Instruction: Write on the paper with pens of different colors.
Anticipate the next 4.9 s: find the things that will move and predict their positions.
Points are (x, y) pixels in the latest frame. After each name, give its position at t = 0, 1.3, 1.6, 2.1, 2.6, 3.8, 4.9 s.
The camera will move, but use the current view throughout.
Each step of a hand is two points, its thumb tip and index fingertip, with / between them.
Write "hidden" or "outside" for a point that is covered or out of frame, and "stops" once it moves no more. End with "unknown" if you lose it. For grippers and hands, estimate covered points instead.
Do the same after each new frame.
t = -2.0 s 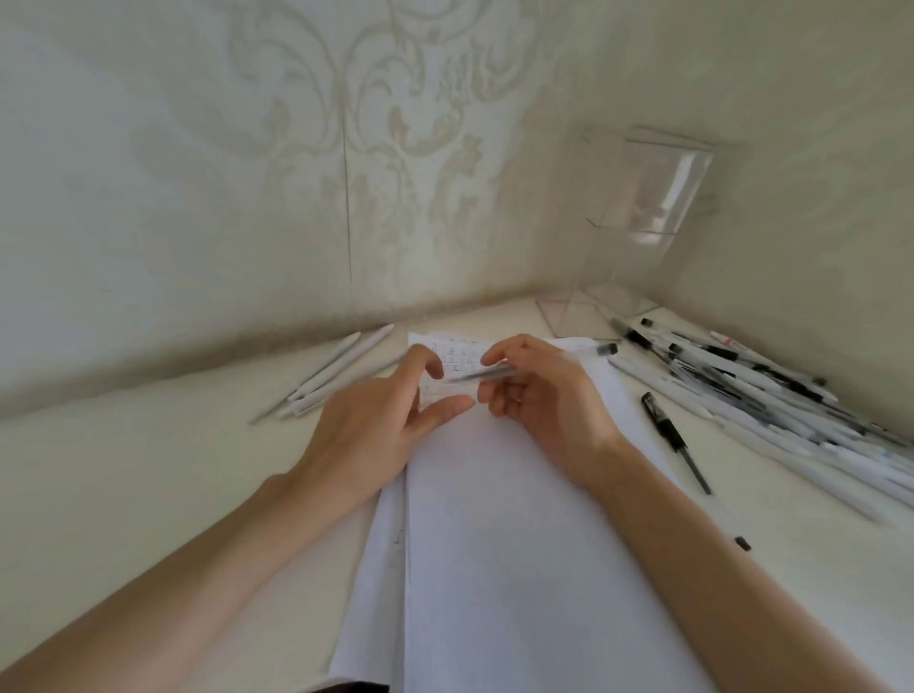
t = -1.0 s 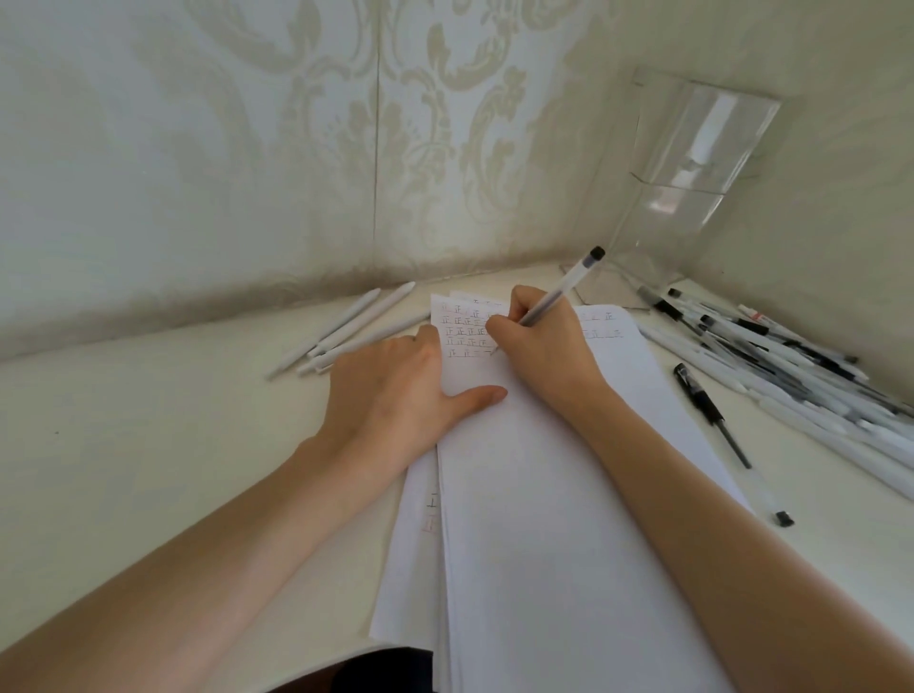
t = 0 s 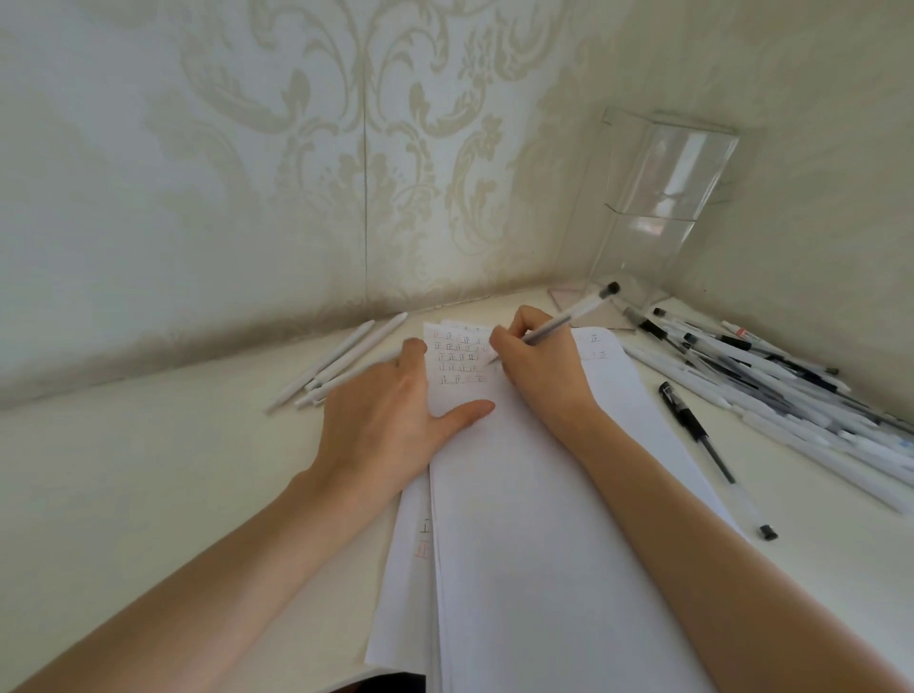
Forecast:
clear gel pen with grey barrel and black end: (556, 323) (531, 334) (420, 284) (382, 355) stops
clear gel pen with black grip: (714, 456) (714, 456) (714, 456) (714, 456) (542, 412) (592, 351) (561, 328)
black pen cap: (671, 397) (671, 397) (671, 397) (671, 397) (467, 406) hidden hidden
left hand: (490, 391)/(425, 346) (467, 378)/(455, 392) (372, 324)/(375, 312) (532, 462)/(513, 411) (505, 418)/(485, 405) (530, 461)/(505, 387) (517, 420)/(510, 374)
right hand: (489, 335)/(520, 348) (478, 314)/(497, 355) (467, 298)/(454, 321) (692, 420)/(712, 423) (506, 404)/(501, 398) (538, 348)/(562, 362) (512, 347)/(533, 353)

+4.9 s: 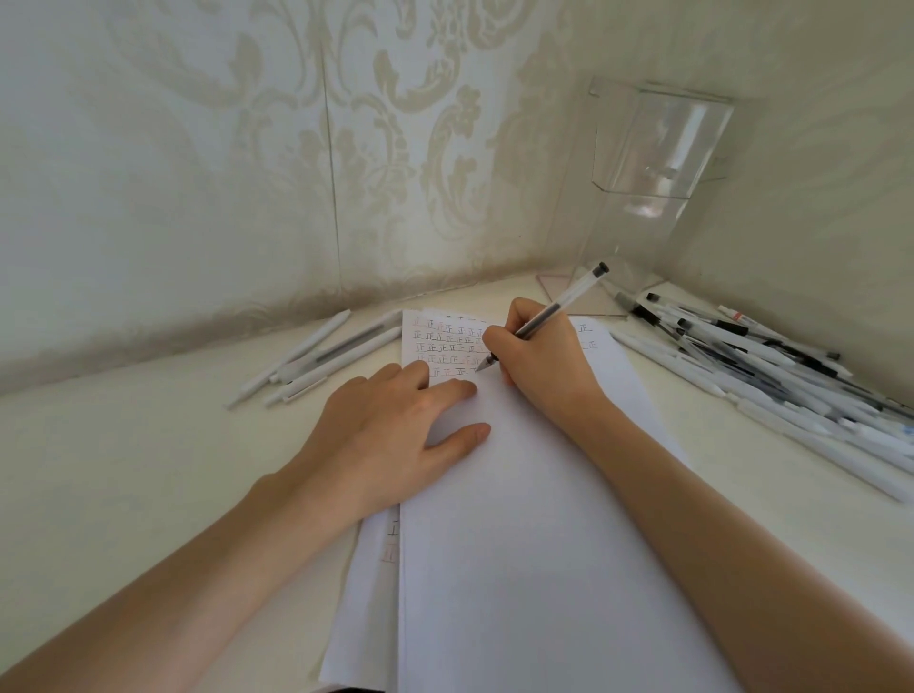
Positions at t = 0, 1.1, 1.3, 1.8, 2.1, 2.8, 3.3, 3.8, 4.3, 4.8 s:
clear gel pen with black grip: (544, 316) (550, 315) (539, 321) (515, 331) (419, 284) (339, 333) stops
black pen cap: hidden (418, 358) (436, 362) (425, 373) (353, 312) (292, 355) stops
white retractable pen: (667, 363) (667, 363) (667, 363) (667, 363) (667, 363) (663, 356) (637, 314) (593, 355) (597, 351) (558, 319)
left hand: (494, 414)/(490, 365) (438, 364)/(427, 349) (453, 370)/(443, 356) (452, 378)/(450, 391) (356, 320)/(357, 319) (512, 462)/(523, 429) (510, 459)/(525, 430) stops
right hand: (494, 337)/(515, 342) (482, 305)/(519, 330) (461, 316)/(496, 340) (446, 325)/(489, 356) (447, 303)/(451, 319) (684, 356)/(685, 359) (667, 334)/(667, 331) (544, 349)/(544, 343) (515, 356)/(548, 354) (490, 309)/(512, 330)

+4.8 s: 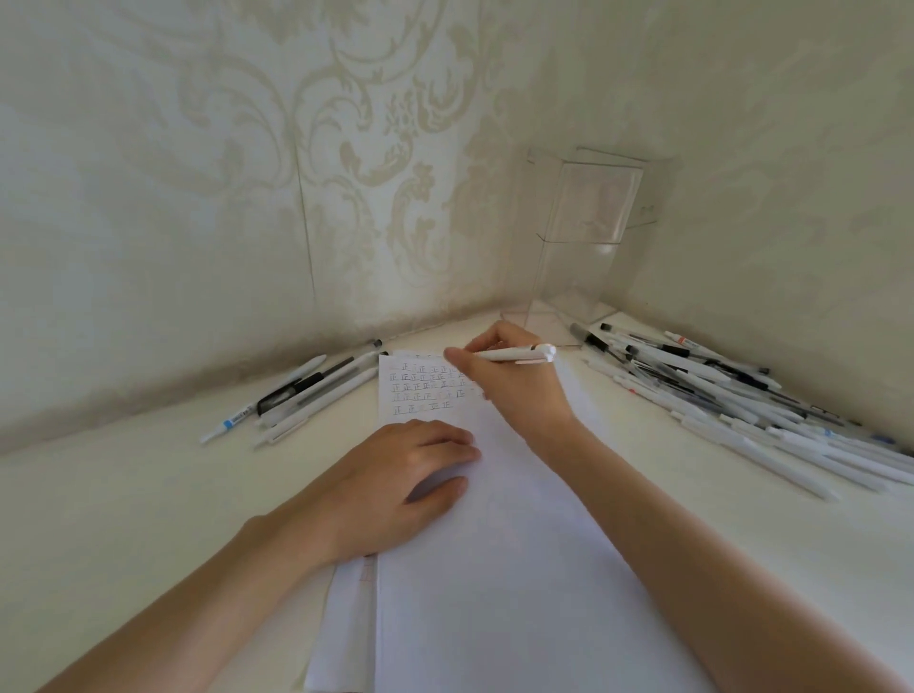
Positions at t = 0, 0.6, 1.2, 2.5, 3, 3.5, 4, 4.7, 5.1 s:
white retractable pen: (507, 354) (514, 357) (523, 352) (442, 430) (388, 421) (334, 411) (334, 411) hidden hidden
white retractable pen with red label: (630, 384) (630, 384) (630, 384) (630, 384) (630, 384) (657, 394) (653, 366) (556, 366) (525, 360)
left hand: (467, 476)/(486, 453) (466, 481)/(487, 435) (467, 483)/(488, 437) (470, 509)/(480, 438) (289, 399)/(323, 365) (492, 526)/(517, 470) (493, 525)/(513, 466) (493, 517)/(511, 462) (489, 511)/(507, 435)
right hand: (451, 348)/(471, 366) (468, 375)/(485, 379) (472, 375)/(489, 378) (430, 384)/(423, 364) (456, 357)/(444, 335) (662, 383)/(665, 376) (651, 362)/(657, 364) (530, 349)/(531, 342) (472, 348)/(496, 360)

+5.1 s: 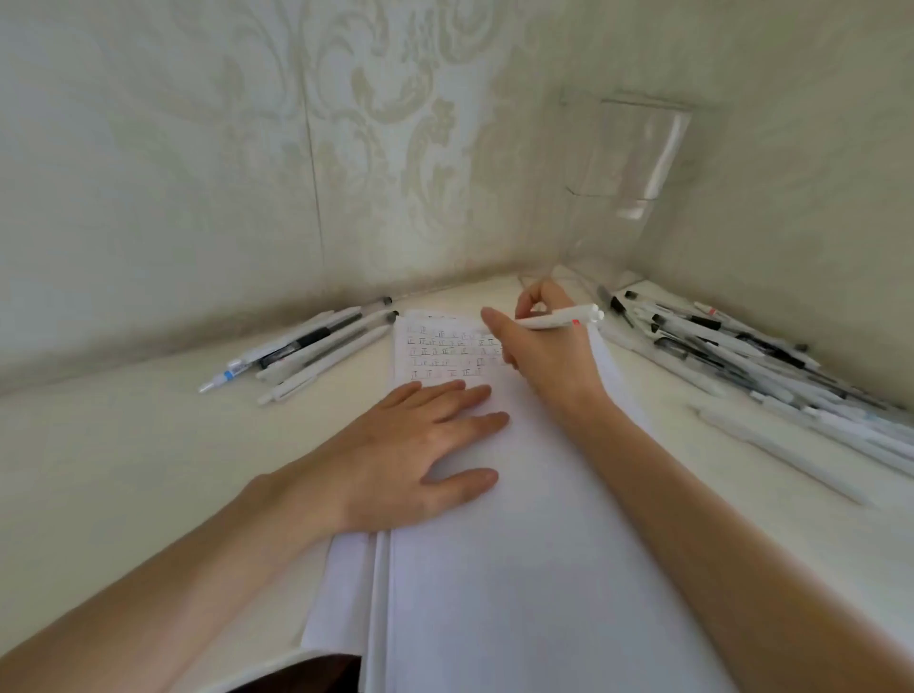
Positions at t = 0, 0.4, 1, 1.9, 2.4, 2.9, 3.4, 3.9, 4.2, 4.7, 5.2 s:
white retractable pen with red label: (547, 320) (567, 312) (557, 312) (564, 327) (464, 391) (349, 306) (333, 334) stops
white retractable pen with blue label: (780, 453) (780, 453) (780, 453) (780, 453) (780, 453) (780, 453) (780, 453) (759, 407) (632, 347) (559, 314) (575, 322)
left hand: (501, 477)/(522, 401) (503, 470)/(521, 401) (498, 469)/(522, 402) (493, 445)/(501, 404) (490, 463)/(494, 378) (333, 342)/(364, 307) (506, 487)/(522, 442) (506, 487)/(530, 443) (505, 483)/(525, 441) (495, 469)/(517, 395) (494, 469)/(516, 402)
right hand: (489, 308)/(514, 321) (497, 337)/(512, 347) (495, 345)/(519, 350) (485, 322)/(510, 340) (460, 330)/(456, 310) (466, 319)/(468, 281) (624, 362)/(602, 345) (699, 373)/(704, 367) (544, 331)/(585, 367) (550, 258)/(512, 326) (498, 325)/(515, 339)

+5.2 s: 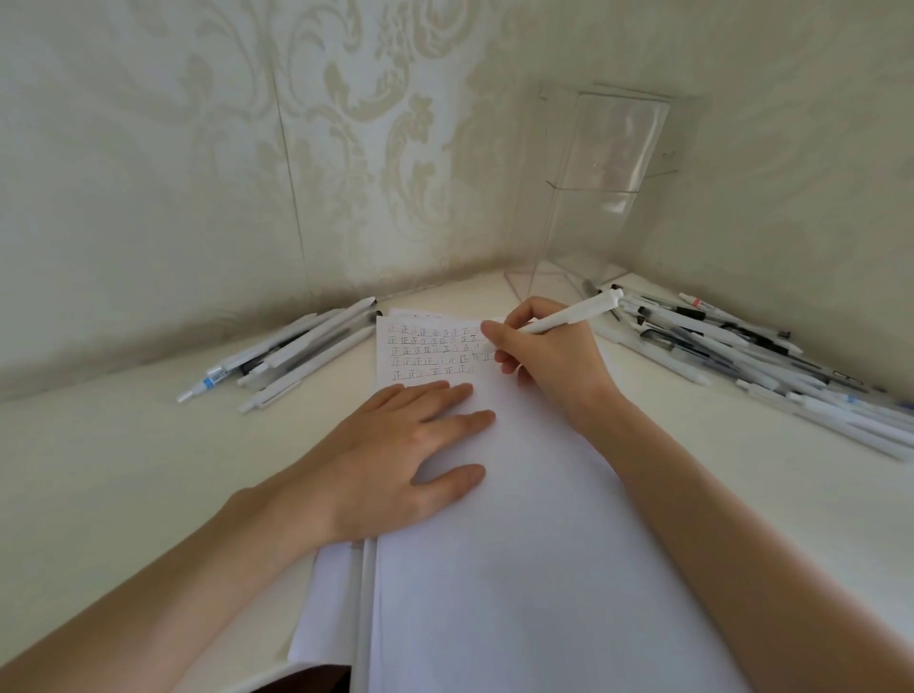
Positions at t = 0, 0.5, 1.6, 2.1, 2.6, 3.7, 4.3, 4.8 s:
white retractable pen with blue label: (561, 317) (558, 308) (550, 309) (527, 365) (466, 409) (296, 316) stops
white retractable pen: (651, 353) (651, 353) (651, 353) (651, 353) (651, 353) (628, 344) (584, 310) (562, 329)
left hand: (483, 469)/(505, 400) (482, 470)/(504, 400) (482, 469)/(504, 400) (481, 428)/(463, 354) (486, 483)/(491, 391) (490, 491)/(514, 427) stops
right hand: (485, 323)/(502, 336) (492, 331)/(513, 344) (491, 342)/(510, 349) (479, 333)/(482, 326) (453, 340)/(447, 317) (634, 337)/(623, 320) (518, 300)/(552, 322) (529, 290)/(527, 289)

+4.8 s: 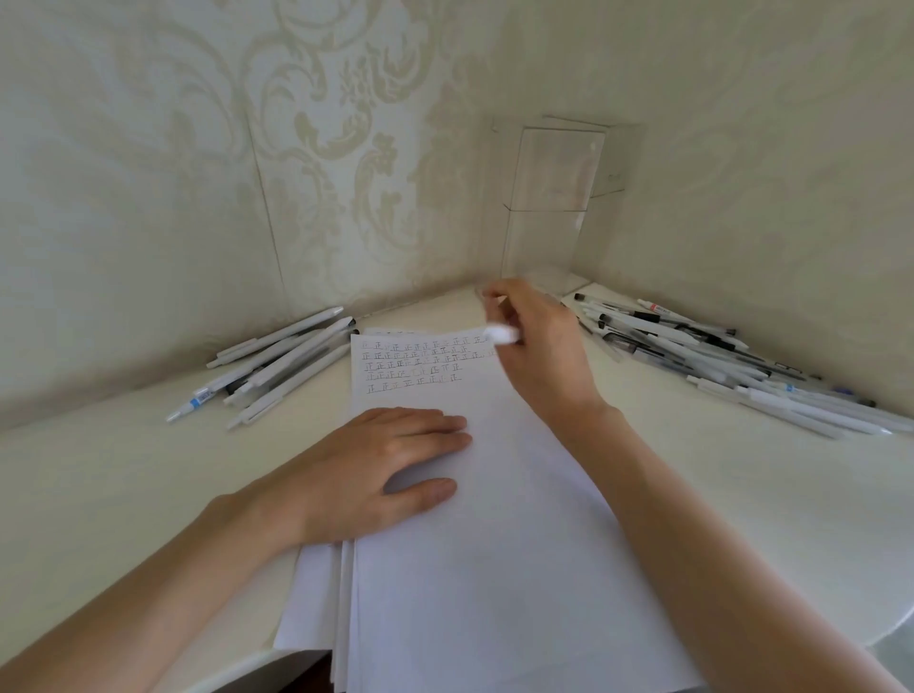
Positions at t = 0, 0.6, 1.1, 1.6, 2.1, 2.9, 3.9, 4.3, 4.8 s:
white retractable pen: (511, 334) (512, 318) (504, 320) (506, 319) (503, 315) (418, 409) (288, 358) stops
clear gel pen with black grip and clear cap: hidden (576, 322) (576, 322) (576, 322) (576, 322) (576, 322) (576, 322) (595, 323) (439, 328)
left hand: (457, 481)/(480, 432) (455, 476)/(477, 428) (455, 474)/(477, 423) (454, 475)/(476, 422) (454, 476)/(476, 423) (453, 482)/(461, 418) (459, 509)/(489, 445) (456, 479)/(477, 437) (392, 361)/(370, 313)
right hand: (487, 302)/(487, 301) (459, 351)/(485, 352) (460, 351)/(485, 350) (463, 351)/(484, 352) (461, 349)/(486, 352) (408, 363)/(403, 338) (594, 341)/(595, 326) (612, 338)/(615, 336) (468, 299)/(470, 315)

